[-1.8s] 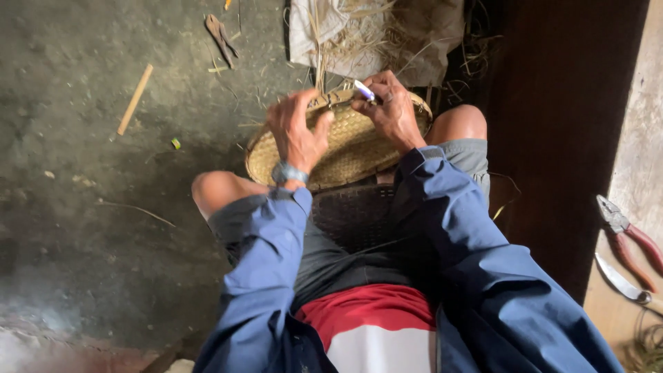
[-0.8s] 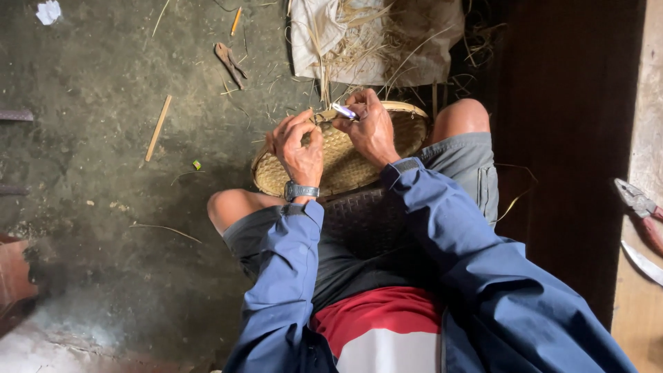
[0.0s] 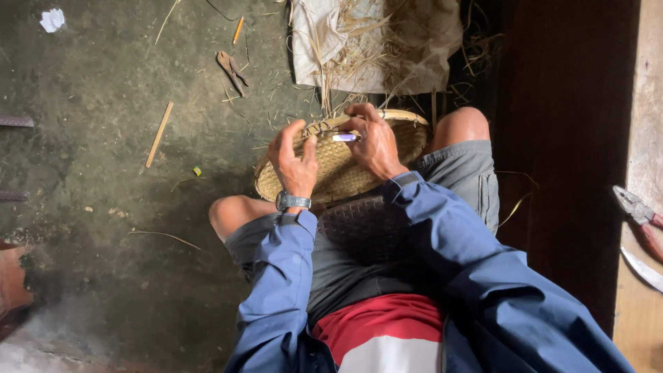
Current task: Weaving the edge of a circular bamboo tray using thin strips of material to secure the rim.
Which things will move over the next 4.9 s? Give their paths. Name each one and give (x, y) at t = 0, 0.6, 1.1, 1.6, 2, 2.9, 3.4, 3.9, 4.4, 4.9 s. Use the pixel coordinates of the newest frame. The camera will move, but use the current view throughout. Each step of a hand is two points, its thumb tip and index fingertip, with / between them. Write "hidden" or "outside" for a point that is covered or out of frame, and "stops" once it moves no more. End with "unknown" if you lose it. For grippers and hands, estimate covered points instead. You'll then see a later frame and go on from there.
round woven bamboo tray: (340, 161) (339, 164) (341, 164) (344, 163) (341, 155) (342, 160) (346, 158) (343, 155) (343, 162) (331, 173)
purple and white handled awl: (345, 137) (348, 138) (345, 139) (348, 139) (388, 132) (377, 140) (378, 138) (383, 133) (383, 137) (389, 134)
left hand: (313, 137)/(308, 127) (322, 138)/(319, 131) (324, 136)/(321, 132) (340, 143)/(324, 128) (318, 146)/(312, 135) (318, 178)/(313, 170) (321, 176)/(317, 166) (316, 178)/(312, 168) (321, 190)/(308, 175) (368, 230)/(365, 230)
right hand: (343, 137)/(342, 132) (341, 139)/(343, 136) (341, 138)/(341, 136) (357, 141)/(356, 136) (392, 132)/(383, 116) (397, 147)/(385, 141) (395, 149)/(389, 138) (389, 157)/(391, 137) (388, 152)/(391, 141) (397, 148)/(390, 141)

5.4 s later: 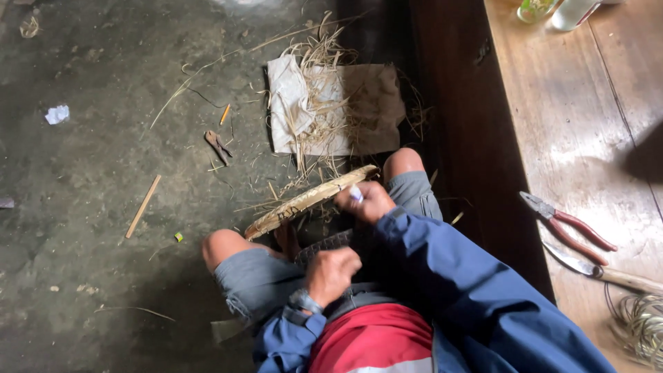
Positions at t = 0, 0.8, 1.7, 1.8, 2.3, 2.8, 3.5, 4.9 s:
purple and white handled awl: (355, 194) (389, 224) (346, 259) (349, 252) (403, 156) (347, 118) (330, 222) (342, 241)
long thin binding strip: hidden (353, 234) (334, 240) (325, 244) (289, 213) (139, 273) (276, 161) (236, 182)
left hand: (355, 263)/(355, 269) (264, 264)/(266, 263) (297, 242)/(298, 246) (269, 244)/(269, 247) (112, 308)/(118, 309) (96, 353)/(92, 350) (319, 240)/(319, 236) (339, 252)/(337, 250)
right hand: (340, 203)/(341, 203) (393, 221)/(393, 219) (346, 246)/(347, 245) (352, 239)/(352, 238) (420, 148)/(407, 147) (372, 131)/(339, 94) (346, 227)/(340, 223) (359, 228)/(355, 220)

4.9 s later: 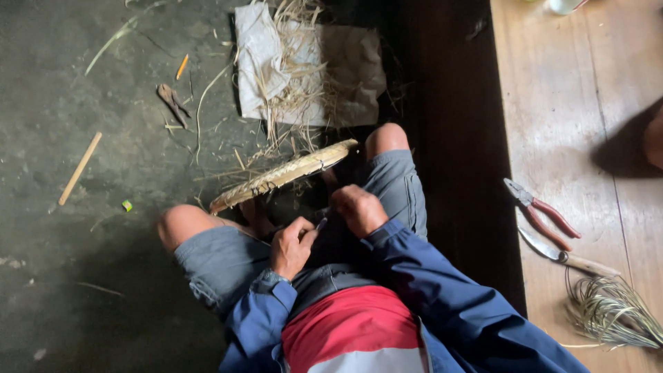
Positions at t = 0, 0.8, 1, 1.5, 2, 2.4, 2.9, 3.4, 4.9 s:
purple and white handled awl: (321, 223) (324, 239) (325, 243) (326, 253) stops
wooden-handled knife: (564, 257) (564, 257) (549, 251) (547, 232) (364, 218) (345, 224) (338, 231) (340, 225) hidden
long thin binding strip: (199, 150) (192, 180) (193, 172) (228, 231) (223, 230) (232, 233) (241, 236) (240, 240) (339, 225)
left hand: (315, 233)/(314, 231) (323, 241)/(319, 242) (325, 240)/(323, 244) (311, 224)/(315, 225) (307, 221)/(311, 212) (322, 227)/(325, 221) (318, 225)/(317, 223) (322, 224)/(322, 223) (325, 231)/(323, 243)
right hand: (338, 208)/(335, 200) (547, 270)/(554, 250) (550, 264)/(546, 241) (549, 241)/(544, 228) (360, 220)/(350, 212) (336, 225)/(326, 213) (330, 233)/(317, 219) (334, 228)/(322, 216) (553, 218)/(551, 207)

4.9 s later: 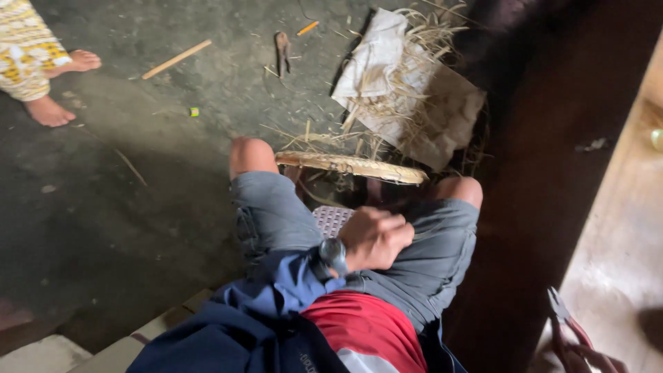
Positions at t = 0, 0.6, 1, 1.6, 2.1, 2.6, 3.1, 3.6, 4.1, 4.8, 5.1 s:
long thin binding strip: (420, 236) (422, 267) (402, 205) (429, 163) (417, 212) (383, 208) (422, 188) (408, 198) (411, 195) (413, 206) (360, 215)
left hand: (403, 234)/(395, 243) (400, 254)/(399, 259) (276, 162)/(285, 166) (154, 152)/(160, 149) (357, 223)/(356, 225) (313, 209)/(314, 208) (350, 223)/(350, 226) (356, 219)/(356, 218) (353, 210)/(354, 206) (357, 212)/(358, 213) (357, 214)/(359, 213)
right hand: (601, 343)/(606, 332) (437, 276)/(437, 274) (578, 260)/(565, 262) (579, 221)/(575, 214) (361, 228)/(359, 212) (432, 211)/(431, 212) (363, 223)/(359, 224) (358, 228)/(357, 223) (364, 218)/(365, 218) (358, 219)/(359, 218) (357, 215)/(357, 217)

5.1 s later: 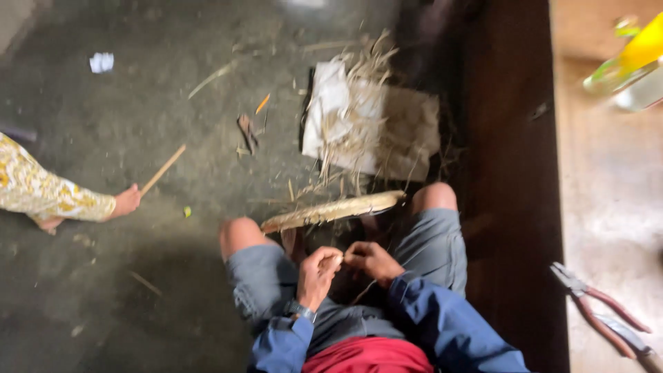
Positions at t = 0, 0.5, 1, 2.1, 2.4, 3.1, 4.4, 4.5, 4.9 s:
round woven bamboo tray: (333, 211) (333, 211) (330, 209) (325, 208) (323, 209) (322, 209) (316, 210) stops
long thin binding strip: (345, 257) (341, 250) (410, 224) (397, 222) (393, 223) (396, 221) (396, 225) (393, 226) (377, 222)
left hand: (339, 259)/(342, 256) (336, 247)/(337, 244) (320, 219)/(321, 219) (319, 218)/(319, 217) (314, 215)/(315, 216) (317, 217)/(316, 217) (310, 218)/(313, 220) (311, 220)/(313, 221) (293, 228)/(295, 230)
right hand: (344, 258)/(345, 260) (347, 250)/(342, 249) (338, 226)/(340, 226) (328, 220)/(330, 219) (323, 219)/(328, 220) (327, 219)/(330, 217) (324, 220)/(330, 218) (325, 219)/(329, 218) (335, 218)/(332, 214)

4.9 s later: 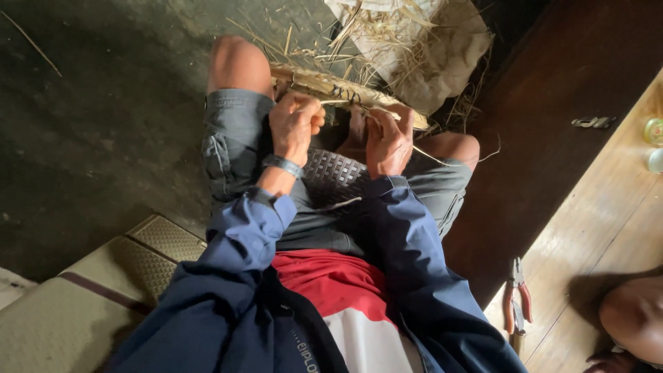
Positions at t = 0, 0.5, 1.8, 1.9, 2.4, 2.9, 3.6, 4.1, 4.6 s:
round woven bamboo tray: (349, 94) (350, 96) (350, 96) (350, 96) (350, 97) (351, 97) (370, 104) (359, 100) (359, 100)
long thin binding strip: (420, 151) (435, 147) (428, 130) (441, 127) (440, 124) (432, 140) (464, 129) (448, 96) (448, 96)
left hand: (317, 102)/(316, 106) (351, 129)/(345, 126) (345, 110)/(348, 105) (349, 111)/(351, 104) (343, 105)/(341, 104) (334, 114)/(332, 109) (364, 123)/(363, 122) (358, 148)/(355, 142) (354, 205)/(354, 194)
right hand: (370, 118)/(371, 112) (363, 134)/(361, 129) (347, 120)/(344, 112) (349, 120)/(347, 114) (357, 135)/(361, 135) (361, 145)/(365, 143) (419, 148)/(428, 136) (521, 251)/(527, 245) (394, 207)/(393, 201)

